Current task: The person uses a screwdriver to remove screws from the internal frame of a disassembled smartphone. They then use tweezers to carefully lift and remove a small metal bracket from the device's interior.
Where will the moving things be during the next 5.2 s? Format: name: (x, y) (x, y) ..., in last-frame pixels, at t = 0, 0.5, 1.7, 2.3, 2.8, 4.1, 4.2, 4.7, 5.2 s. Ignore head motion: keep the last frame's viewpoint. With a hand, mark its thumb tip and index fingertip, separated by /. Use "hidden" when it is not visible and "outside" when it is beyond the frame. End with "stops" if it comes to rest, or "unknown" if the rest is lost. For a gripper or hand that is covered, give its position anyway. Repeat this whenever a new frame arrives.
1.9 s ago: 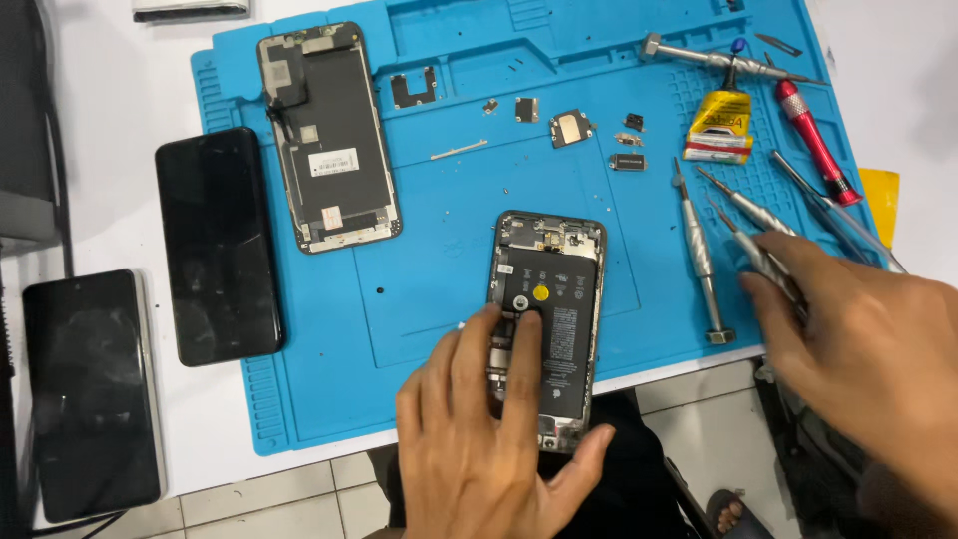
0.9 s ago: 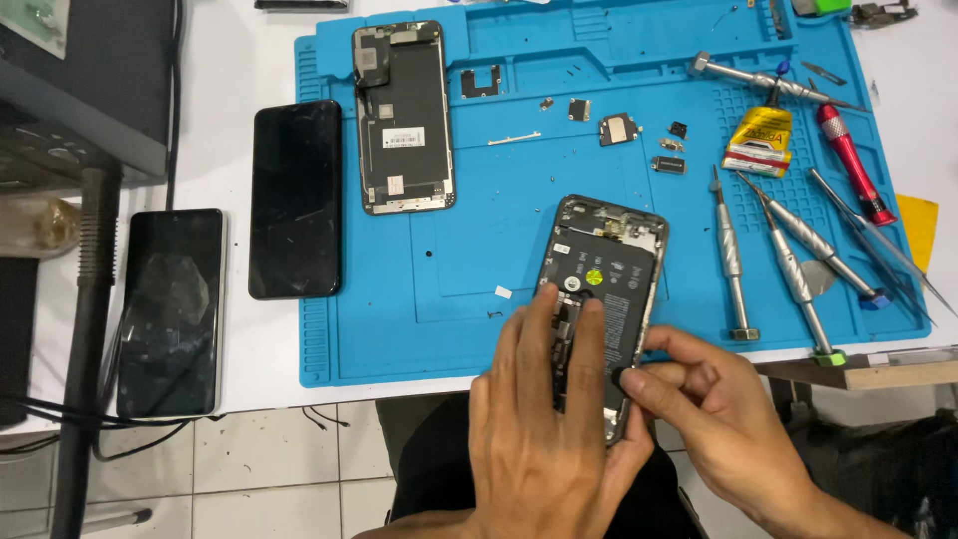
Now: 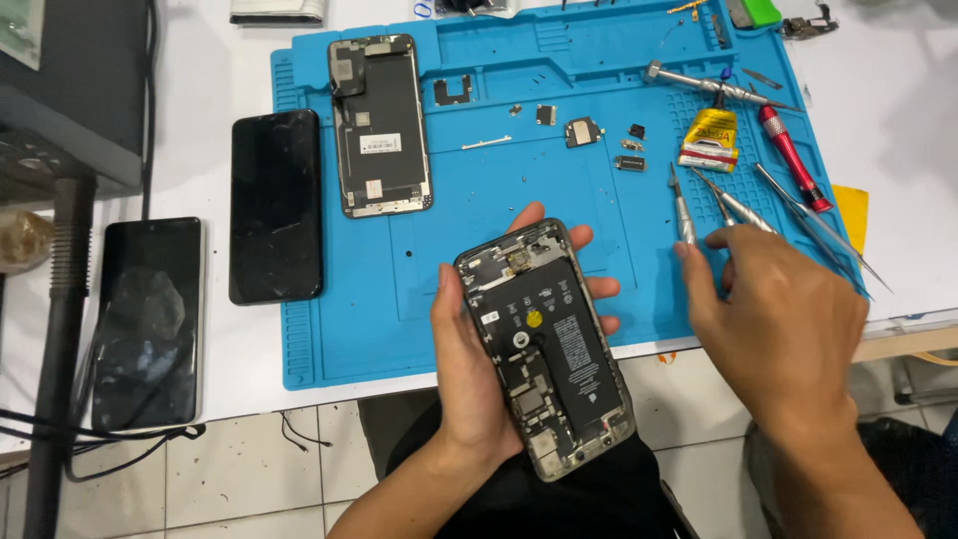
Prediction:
opened smartphone body with battery: (543, 347) (547, 339) (540, 336) (528, 335) (531, 335) (522, 337) stops
silver screwdriver with gray cap: (686, 232) (649, 328) (585, 308) (565, 309) (573, 309) (560, 308) stops
left hand: (447, 263)/(543, 206) (459, 257)/(546, 205) (457, 258)/(539, 202) (446, 265)/(527, 204) (449, 266)/(527, 206) (437, 273)/(516, 205) stops
right hand: (690, 249)/(716, 253) (650, 333)/(653, 305) (598, 324)/(588, 286) (568, 316)/(572, 289) (576, 312)/(565, 285) (563, 317)/(563, 284) (561, 319)/(564, 286) (563, 311)/(559, 284) (554, 314)/(558, 284)

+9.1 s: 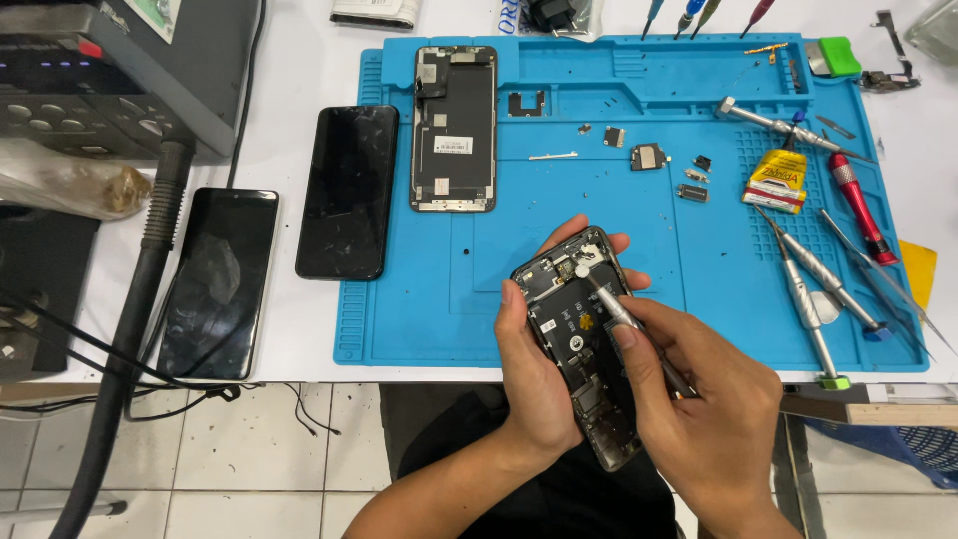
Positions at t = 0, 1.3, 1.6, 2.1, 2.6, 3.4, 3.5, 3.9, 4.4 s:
silver screwdriver with gray cap: (627, 322) (624, 321) (622, 323) (631, 324) (627, 324) (632, 327) (633, 327) (635, 328) (776, 320)
right hand: (629, 328)/(626, 300) (623, 330)/(623, 295) (636, 334)/(618, 300) (613, 336)/(624, 288) (624, 331)/(622, 297) (620, 331)/(624, 305) (626, 332)/(626, 305) (627, 334)/(628, 307) (763, 332)/(765, 300)

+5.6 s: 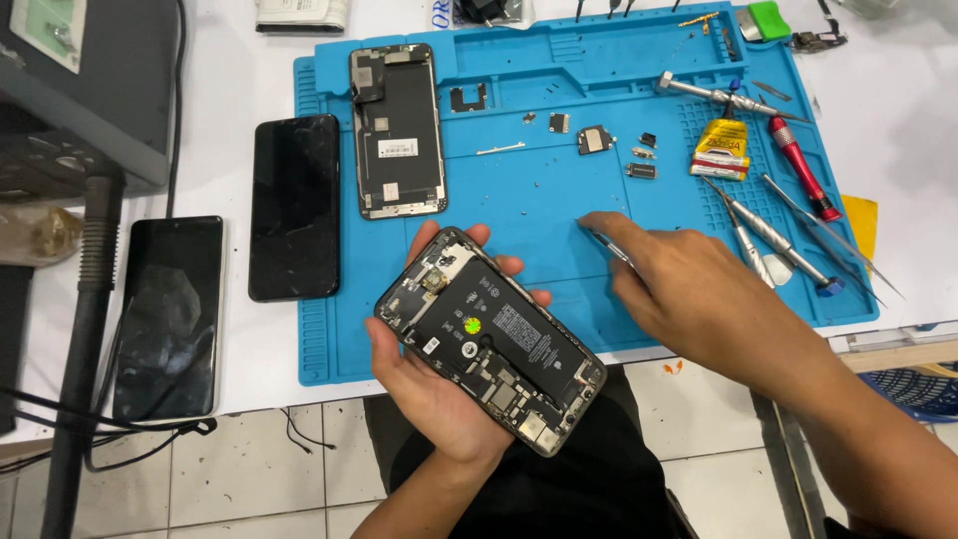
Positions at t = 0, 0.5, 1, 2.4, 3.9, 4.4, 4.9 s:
opened smartphone body with battery: (491, 340) (527, 350) (576, 363) (626, 318) (616, 340) (614, 346) (614, 350)
silver screwdriver with gray cap: (626, 259) (741, 247) (764, 192) (788, 219) stops
left hand: (371, 318)/(434, 227) (419, 294)/(502, 221) (482, 283)/(578, 226) (589, 320)/(541, 275) (554, 292)/(555, 322) (550, 299)/(547, 333) (566, 312)/(558, 346)
right hand: (617, 269)/(586, 229) (733, 264)/(710, 204) (773, 211)/(772, 178) (646, 335)/(648, 311) (640, 350)/(637, 321) (640, 346)/(634, 325) (643, 346)/(634, 309)

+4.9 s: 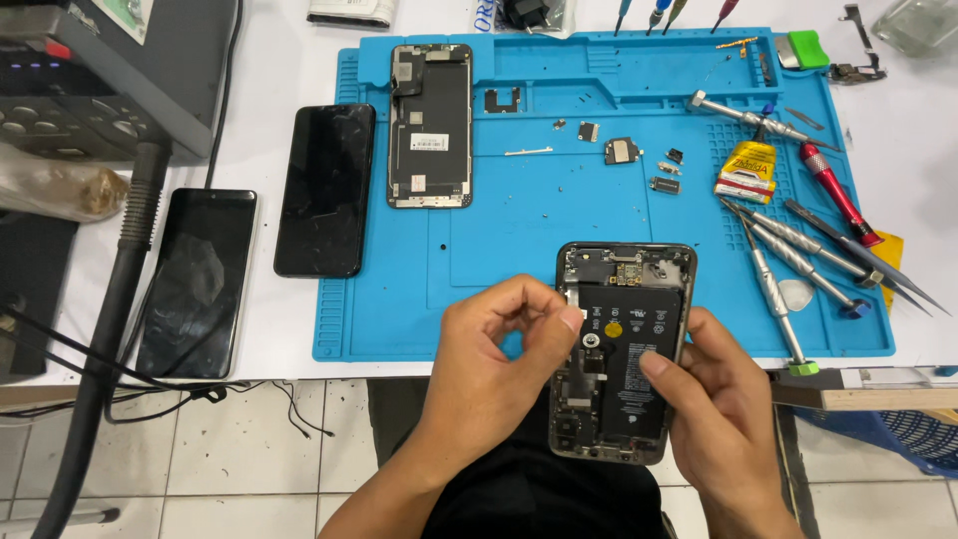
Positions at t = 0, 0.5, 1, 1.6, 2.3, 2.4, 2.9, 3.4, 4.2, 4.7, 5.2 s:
opened smartphone body with battery: (621, 353) (623, 379) (620, 381) (615, 369) (627, 380) (630, 383) (634, 393) (631, 400) (638, 415) (630, 413) (603, 379)
left hand: (577, 310)/(567, 343) (603, 358)/(581, 392) (600, 360)/(582, 390) (587, 334)/(579, 363) (589, 351)/(572, 379) (595, 353)/(573, 381) (582, 369)/(608, 331) (591, 354)/(602, 334) (596, 368)/(604, 351) (587, 357)/(596, 347) (582, 326)/(597, 302)
right hand: (650, 354)/(645, 318) (645, 311)/(623, 331) (633, 320)/(621, 328) (628, 312)/(610, 291) (658, 318)/(643, 326) (658, 321)/(654, 335) (655, 327)/(652, 338) (646, 327)/(652, 342) (650, 322)/(636, 335) (651, 323)/(639, 346) (654, 317)/(629, 287)

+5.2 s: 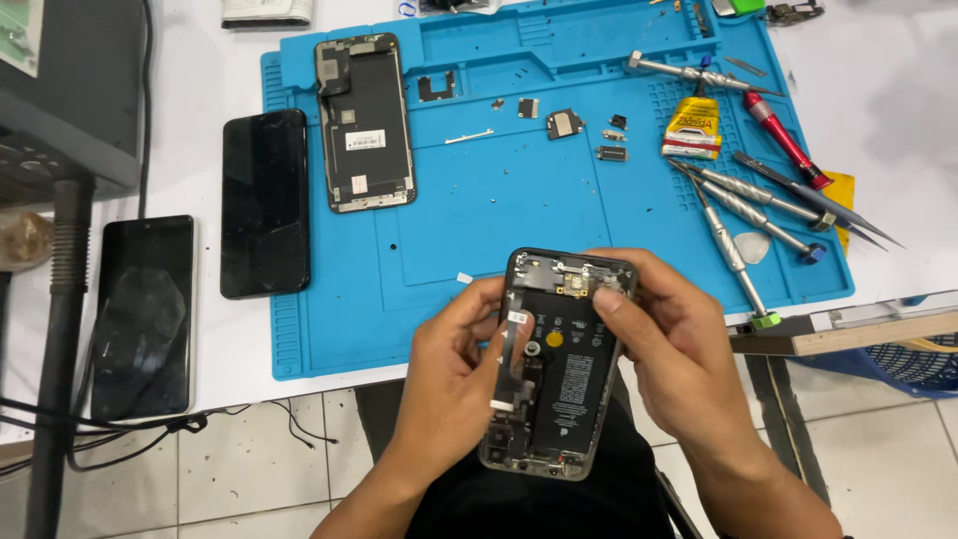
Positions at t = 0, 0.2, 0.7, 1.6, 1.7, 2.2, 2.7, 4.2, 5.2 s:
opened smartphone body with battery: (558, 364) (541, 353) (531, 346) (510, 357) (509, 358) stops
long metal tweezers: (816, 198) (816, 198) (823, 201) (680, 235) (677, 239) (673, 231) (677, 205) (712, 225) (579, 316)
left hand: (529, 314)/(545, 286) (512, 304)/(524, 277) (509, 289)/(523, 267) (497, 293)/(495, 236) (497, 293)/(495, 237) (495, 296)/(496, 243) (502, 301)/(499, 248) (492, 300)/(493, 241) (496, 302)/(491, 242)
right hand: (603, 294)/(578, 265) (727, 245)/(739, 216) (847, 218)/(855, 204) (610, 225)/(669, 220) (606, 229)/(665, 228) (597, 223)/(659, 217) (606, 221)/(649, 198) (717, 215)/(723, 204) (565, 294)/(552, 285)

